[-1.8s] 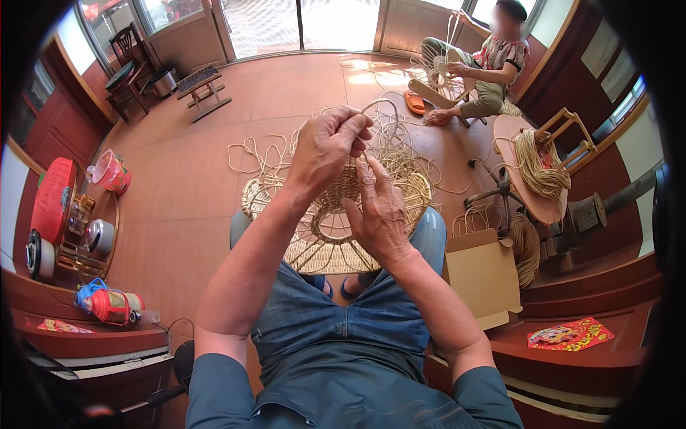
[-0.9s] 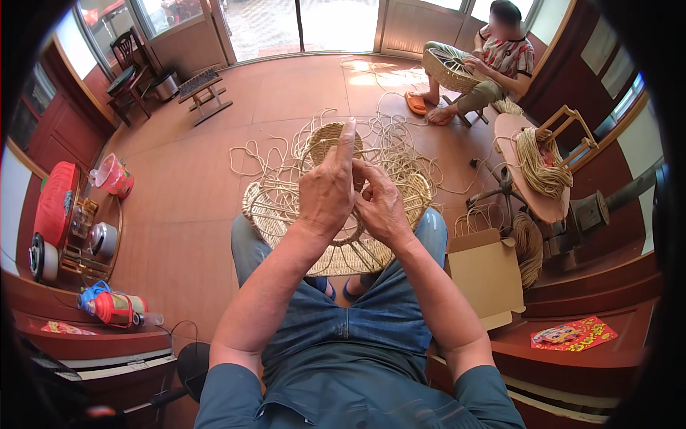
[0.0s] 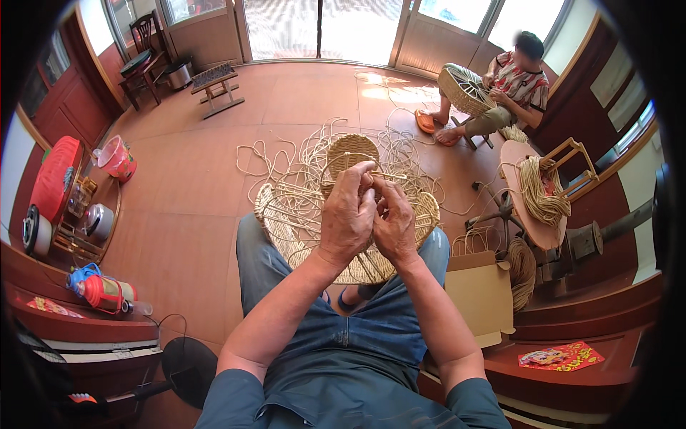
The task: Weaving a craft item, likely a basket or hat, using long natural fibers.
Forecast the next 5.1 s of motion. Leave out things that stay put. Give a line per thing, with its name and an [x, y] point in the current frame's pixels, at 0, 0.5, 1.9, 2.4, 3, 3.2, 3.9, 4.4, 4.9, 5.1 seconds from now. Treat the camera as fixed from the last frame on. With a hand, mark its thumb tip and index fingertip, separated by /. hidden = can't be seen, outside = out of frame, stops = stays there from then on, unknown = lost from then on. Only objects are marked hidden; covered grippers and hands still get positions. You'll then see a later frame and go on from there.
long twisted straw weaving strand: [381, 175] [340, 188] [385, 131] [398, 176] [394, 173] [371, 164] [237, 195] [308, 178] [325, 175] [324, 177]
left hand: [368, 186]/[369, 165] [325, 170]/[332, 170] [511, 58]/[499, 61] [347, 153]/[344, 143] [329, 168]/[322, 164] [311, 171]/[304, 176] [194, 192]/[194, 200] [297, 185]/[297, 181] [321, 174]/[324, 170] [320, 173]/[317, 166]
right hand: [367, 202]/[368, 177] [367, 205]/[364, 180] [345, 212]/[357, 171] [346, 201]/[352, 174] [346, 200]/[352, 175] [346, 200]/[352, 175] [325, 183]/[330, 179] [321, 178]/[329, 183] [327, 182]/[333, 182] [329, 182]/[334, 183]

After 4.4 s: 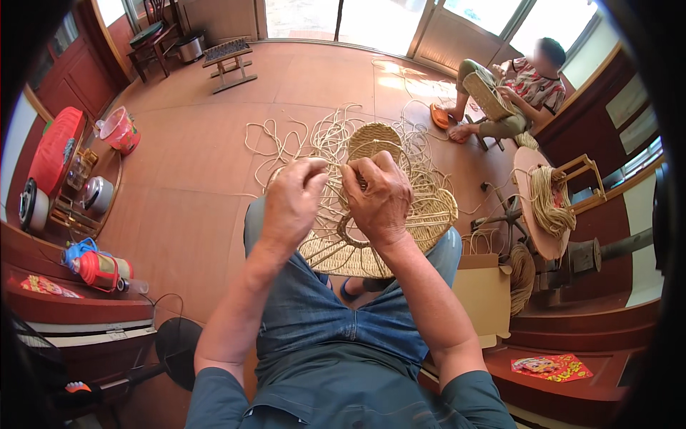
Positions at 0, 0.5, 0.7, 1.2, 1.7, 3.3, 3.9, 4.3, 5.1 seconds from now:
long twisted straw weaving strand: [332, 165] [350, 163] [349, 166] [358, 160] [361, 166] [316, 194] [401, 181] [466, 146] [387, 150]
left hand: [321, 172]/[321, 167] [346, 162]/[348, 158] [345, 161]/[341, 153] [345, 162]/[348, 141] [345, 167]/[347, 148] [345, 167]/[348, 167] [356, 180]/[367, 168] [377, 169]/[378, 165] [369, 178]/[376, 167]
right hand: [347, 167]/[354, 173] [353, 171]/[359, 172] [354, 172]/[360, 173] [363, 173]/[366, 159] [361, 184]/[365, 183] [355, 166]/[361, 157] [431, 188]/[419, 193] [468, 157]/[462, 135] [385, 166]/[386, 144]

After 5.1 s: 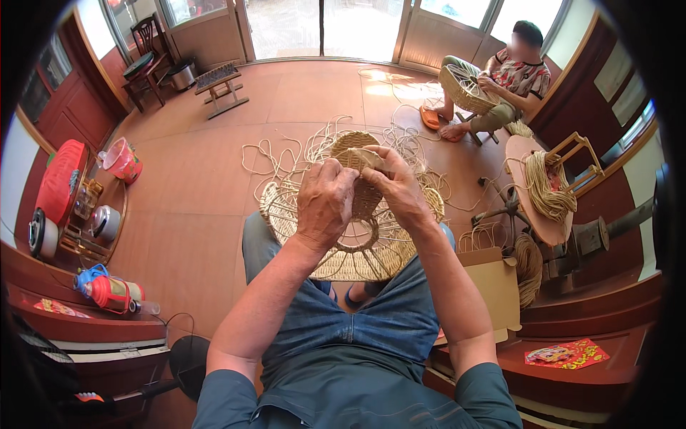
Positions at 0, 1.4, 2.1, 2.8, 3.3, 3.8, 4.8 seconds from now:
long twisted straw weaving strand: [364, 156] [323, 201] [419, 183] [449, 160] [390, 137] [341, 160] [346, 138]
left hand: [349, 184]/[355, 174] [376, 192]/[380, 175] [389, 190]/[390, 179] [383, 181]/[378, 184] [379, 173]/[369, 176] [386, 179]/[385, 175] [361, 170]/[368, 197]
right hand: [363, 171]/[363, 150] [388, 173]/[385, 157] [454, 190]/[450, 183] [474, 187]/[471, 174] [386, 175]/[384, 162] [390, 167]/[384, 152] [400, 191]/[396, 176]

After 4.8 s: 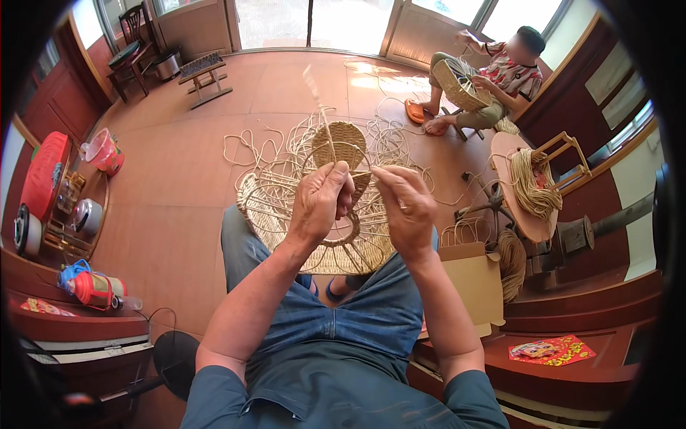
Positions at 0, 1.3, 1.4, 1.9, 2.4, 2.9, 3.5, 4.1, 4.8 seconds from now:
long twisted straw weaving strand: [327, 129] [360, 200] [360, 201] [383, 209] [385, 173] [263, 143] [365, 99] [356, 152] [326, 156]
left hand: [342, 161]/[349, 190] [342, 171]/[360, 128] [343, 172]/[359, 127] [350, 168]/[361, 136] [338, 179]/[341, 171] [256, 137]/[265, 124] [338, 99]/[333, 84] [316, 157]/[318, 147] [288, 164]/[282, 166]
right hand: [382, 183]/[378, 168] [346, 189]/[354, 164] [347, 188]/[354, 164] [351, 189]/[353, 167] [351, 191]/[357, 167] [340, 194]/[337, 164] [325, 198]/[340, 159] [326, 195]/[335, 164] [326, 188]/[331, 164]

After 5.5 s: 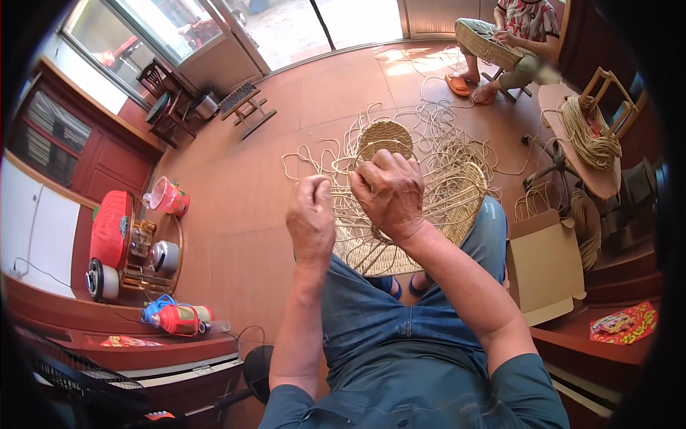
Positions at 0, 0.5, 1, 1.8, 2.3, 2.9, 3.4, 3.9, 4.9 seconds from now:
long twisted straw weaving strand: [338, 177] [359, 171] [358, 169] [343, 212] [317, 171] [334, 148] [370, 164] [361, 157] [406, 155]
left hand: [321, 181]/[322, 185] [349, 169]/[352, 164] [353, 171]/[348, 152] [357, 174]/[354, 171] [356, 170]/[359, 171] [358, 159]/[353, 170] [358, 166]/[365, 165] [353, 170]/[355, 156] [370, 173]/[371, 168]
right hand: [356, 173]/[367, 180] [366, 177]/[366, 170] [369, 171]/[375, 172] [345, 254]/[351, 247] [386, 203]/[393, 202] [381, 189]/[390, 185] [383, 178]/[380, 162] [375, 171]/[378, 170] [435, 153]/[447, 153]

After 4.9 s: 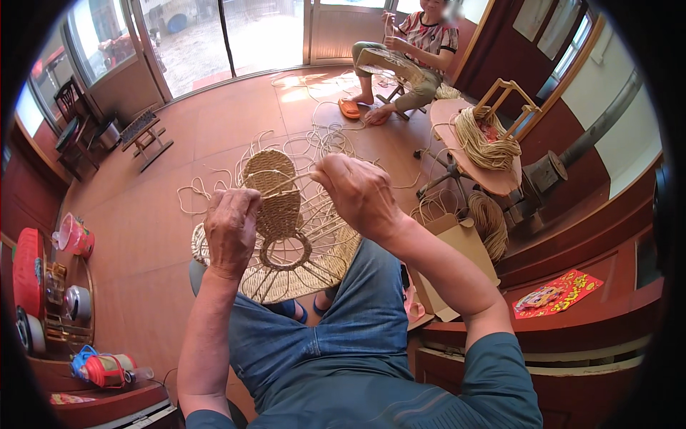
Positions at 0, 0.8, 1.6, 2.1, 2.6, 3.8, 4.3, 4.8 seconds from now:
long twisted straw weaving strand: [287, 181] [264, 172] [273, 183] [278, 189] [280, 184] [299, 181] [305, 183] [311, 185]
left hand: [255, 202]/[256, 197] [262, 194]/[258, 193] [266, 195]/[264, 192] [265, 195]/[264, 192] [267, 197]/[265, 195] [294, 201]/[293, 185] [295, 197]/[294, 186] [299, 198]/[297, 190]
right hand: [316, 177]/[328, 175] [273, 184]/[271, 168] [280, 190]/[267, 163] [275, 190]/[274, 161] [281, 184]/[289, 165] [301, 181]/[292, 173] [311, 175]/[304, 185] [316, 183]/[315, 186]

